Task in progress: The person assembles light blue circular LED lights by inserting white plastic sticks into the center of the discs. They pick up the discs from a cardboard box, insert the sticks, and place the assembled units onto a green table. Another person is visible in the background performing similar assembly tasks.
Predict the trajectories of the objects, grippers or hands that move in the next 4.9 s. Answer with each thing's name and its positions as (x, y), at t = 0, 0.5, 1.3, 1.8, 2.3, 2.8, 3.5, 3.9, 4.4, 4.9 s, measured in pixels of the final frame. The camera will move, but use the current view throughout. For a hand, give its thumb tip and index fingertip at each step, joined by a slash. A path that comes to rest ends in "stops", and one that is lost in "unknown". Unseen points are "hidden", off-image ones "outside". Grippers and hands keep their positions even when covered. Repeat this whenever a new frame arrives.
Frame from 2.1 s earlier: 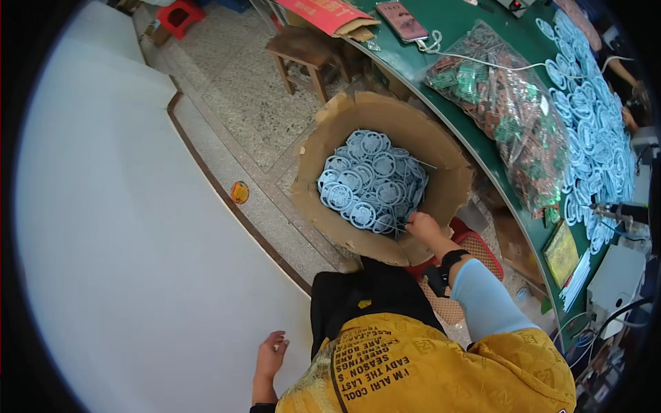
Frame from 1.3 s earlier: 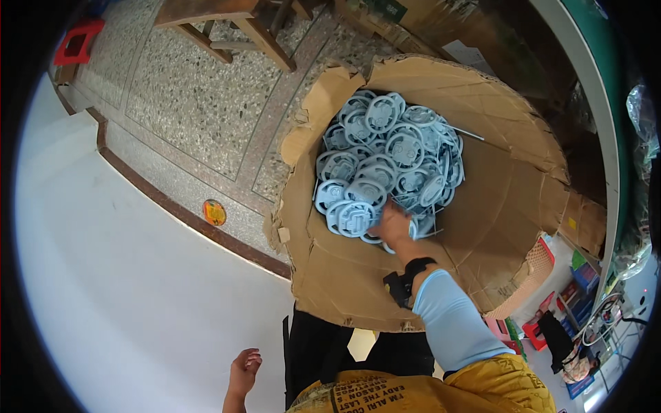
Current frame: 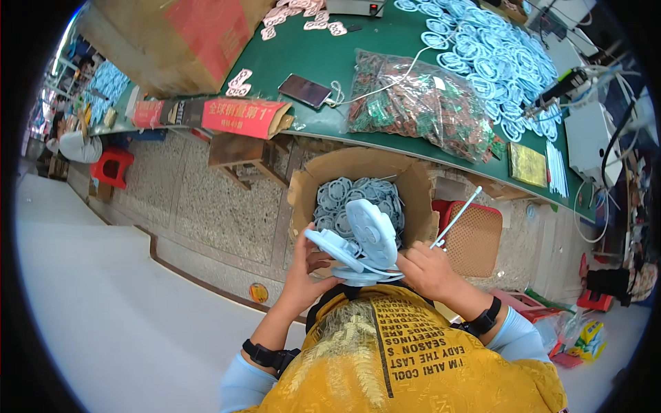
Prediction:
bunch of light blue discs with sticks: (358, 245) (359, 235) (362, 215) (356, 242) (363, 244) (383, 223) (395, 218) (395, 212) (431, 213) (415, 224)
light blue disc with stick: hidden hidden hidden hidden hidden (371, 243) (396, 257) (385, 257) (342, 255) (322, 262)
left hand: (341, 281)/(310, 226) (343, 264)/(312, 216) (345, 244)/(315, 202) (355, 259)/(316, 209) (354, 260)/(323, 212) (354, 256)/(321, 215) (378, 272)/(386, 244) (372, 270)/(377, 252) (322, 256)/(326, 247) (306, 265)/(308, 266)
right hand: (404, 270)/(394, 253) (411, 262)/(404, 247) (412, 246)/(413, 231) (416, 261)/(406, 244) (412, 260)/(407, 244) (405, 228)/(398, 233) (396, 236)/(397, 250) (396, 236)/(391, 245) (432, 232)/(426, 241) (415, 246)/(415, 253)

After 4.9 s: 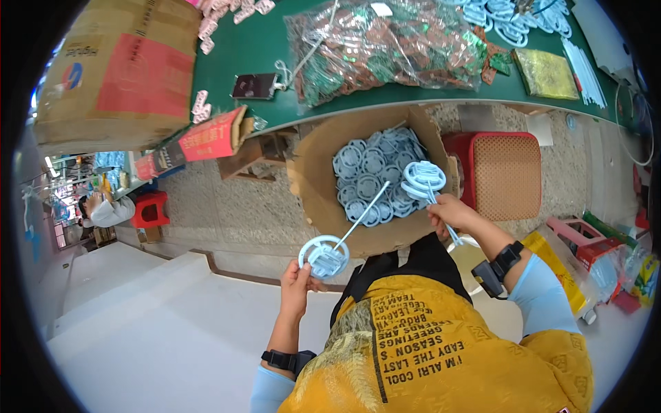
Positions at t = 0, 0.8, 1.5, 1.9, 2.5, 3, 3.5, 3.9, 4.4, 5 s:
bunch of light blue discs with sticks: (423, 182) (379, 213) (369, 216) (378, 186) (411, 171) (419, 186) (392, 207) (375, 209) (338, 212) (358, 200)
light blue disc with stick: (324, 257) (344, 282) (332, 277) (311, 268) (342, 253) (349, 259) (358, 272) (356, 259) (334, 256) (343, 288)
left hand: (307, 265)/(311, 265) (332, 288)/(332, 290) (321, 284)/(320, 287) (302, 276)/(303, 279) (338, 265)/(334, 264) (341, 267)/(332, 259) (339, 271)/(340, 260) (321, 245)/(333, 237) (339, 218)/(324, 176) (343, 249)/(329, 240)
right hand: (428, 208)/(431, 216) (392, 202)/(395, 199) (388, 214)/(393, 211) (396, 205)/(399, 210) (438, 188)/(444, 197) (449, 193)/(460, 205) (429, 208)/(444, 222) (420, 195)/(436, 211) (383, 219)/(412, 224) (382, 192)/(393, 205)

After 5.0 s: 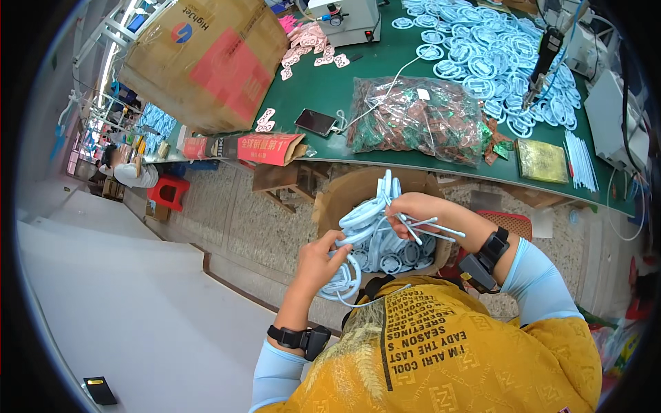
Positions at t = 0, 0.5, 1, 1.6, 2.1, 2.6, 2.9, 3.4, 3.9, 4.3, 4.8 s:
bunch of light blue discs with sticks: (372, 215) (375, 204) (404, 213) (404, 241) (408, 248) (412, 247) (413, 248) (414, 249) (413, 249) (416, 247) (406, 246)
light blue disc with stick: (339, 279) (316, 284) (265, 274) (307, 170) (365, 119) (372, 118) (370, 120) (365, 129) (353, 140) (358, 154) (313, 170)
light blue disc with stick: (356, 236) (334, 242) (278, 238) (341, 133) (405, 112) (412, 114) (409, 118) (403, 126) (385, 126) (389, 123) (329, 130)
left hand: (350, 248)/(341, 240) (327, 255)/(322, 248) (271, 246)/(270, 238) (329, 127)/(333, 117) (398, 91)/(393, 85) (406, 91)/(401, 86) (403, 95)/(400, 90) (397, 103)/(394, 98) (379, 110)/(373, 104) (373, 108)/(371, 98) (314, 129)/(313, 122)
right hand: (390, 213)/(394, 225) (386, 231)/(384, 230) (401, 232)/(401, 234) (405, 255)/(408, 260) (409, 261)/(419, 265) (411, 261)/(418, 265) (412, 263)/(416, 266) (413, 264)/(416, 266) (414, 264)/(418, 265) (415, 266)/(423, 266) (413, 259)/(417, 259)

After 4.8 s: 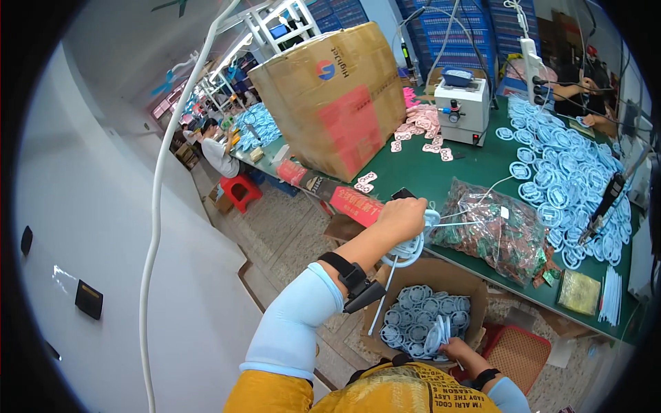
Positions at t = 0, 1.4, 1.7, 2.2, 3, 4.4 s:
bunch of light blue discs with sticks: (438, 336) (418, 328) (426, 333) (429, 337) (428, 308) (395, 332)
light blue disc with stick: (403, 248) (353, 328) (369, 309) (393, 291) (373, 351) (358, 345)
light blue disc with stick: (428, 222) (380, 298) (396, 275) (421, 264) hidden hidden
left hand: (417, 217)/(418, 210) (369, 304)/(372, 293) (381, 288)/(387, 272) (397, 273)/(406, 261) (387, 329)/(397, 324) (378, 328)/(386, 320)
right hand: (439, 349)/(442, 350) (441, 341)/(440, 334) (439, 346)/(439, 339) (439, 349)/(440, 344) (440, 345)/(438, 331) (421, 366)/(412, 349)

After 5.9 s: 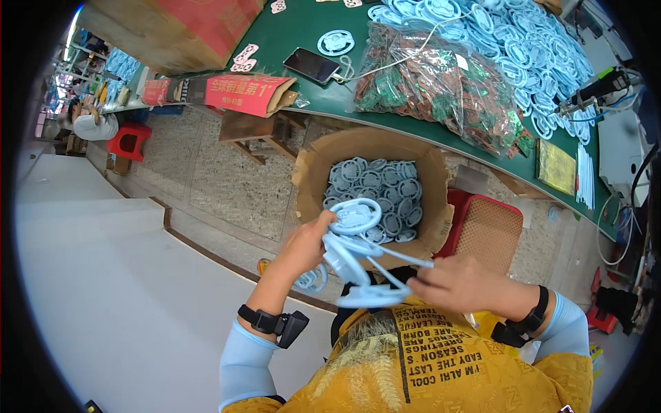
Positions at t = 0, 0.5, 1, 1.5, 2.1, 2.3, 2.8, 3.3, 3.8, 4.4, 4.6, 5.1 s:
bunch of light blue discs with sticks: (356, 251) (327, 210) (348, 244) (386, 257) (383, 272) (385, 267) (388, 273) (387, 274) (385, 264) (385, 256) (380, 253) (388, 255)
light blue disc with stick: (310, 277) (292, 261) (315, 316) (334, 337) (324, 342) (322, 337) (330, 343) (331, 343) (339, 332) (353, 330) (349, 322) (347, 319)
left hand: (330, 239)/(333, 222) (308, 224)/(305, 208) (330, 269)/(322, 246) (349, 285)/(346, 266) (364, 284)/(351, 277) (367, 282)/(350, 273) (377, 289)/(362, 279) (375, 292)/(364, 281) (371, 280)/(365, 271) (377, 274)/(372, 264) (374, 263)/(371, 259) (373, 279)/(370, 266)
right hand: (429, 292)/(418, 282) (413, 239)/(407, 223) (440, 257)/(436, 217) (434, 279)/(427, 271) (438, 272)/(427, 265) (432, 256)/(418, 248) (413, 254)/(399, 247) (409, 256)/(397, 250) (421, 258)/(412, 252) (413, 260)/(404, 253) (409, 258)/(400, 250) (412, 273)/(408, 266)

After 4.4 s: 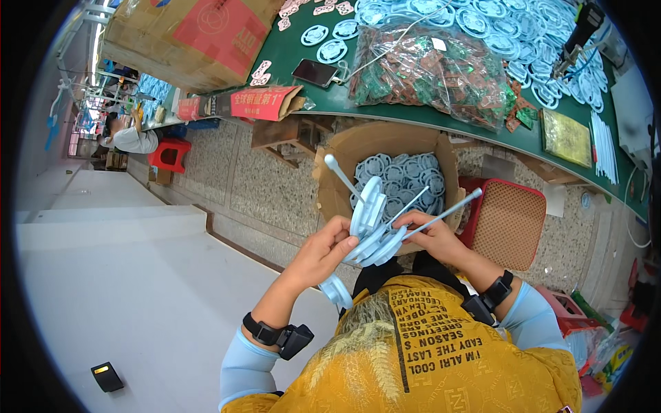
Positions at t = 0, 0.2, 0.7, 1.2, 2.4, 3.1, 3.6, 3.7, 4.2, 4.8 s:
bunch of light blue discs with sticks: (372, 227) (369, 226) (370, 224) (364, 224) (358, 243) (340, 243) (339, 236) (339, 236) (339, 235) (334, 239)
light blue disc with stick: (336, 291) (333, 284) (330, 279) (331, 280) (344, 268) (325, 256) (323, 248) (324, 247) (324, 248) (329, 258)
light blue disc with stick: hidden hidden hidden hidden (362, 214) (362, 214) (362, 214) (362, 214) (372, 220) (373, 195)
left hand: (356, 238)/(356, 232) (355, 230)/(355, 227) (354, 245)/(352, 233) (348, 241)/(349, 231) (350, 252)/(342, 245) (330, 255)/(325, 248) (331, 248)/(327, 240) (331, 247)/(327, 240) (332, 247)/(328, 240) (323, 246)/(317, 244)
right hand: (405, 234)/(396, 227) (403, 233)/(395, 226) (399, 243)/(392, 235) (391, 254)/(388, 246) (390, 233)/(388, 233) (396, 226)/(393, 216) (396, 208)/(393, 197) (388, 226)/(388, 216) (385, 232)/(390, 230) (408, 208)/(405, 202)

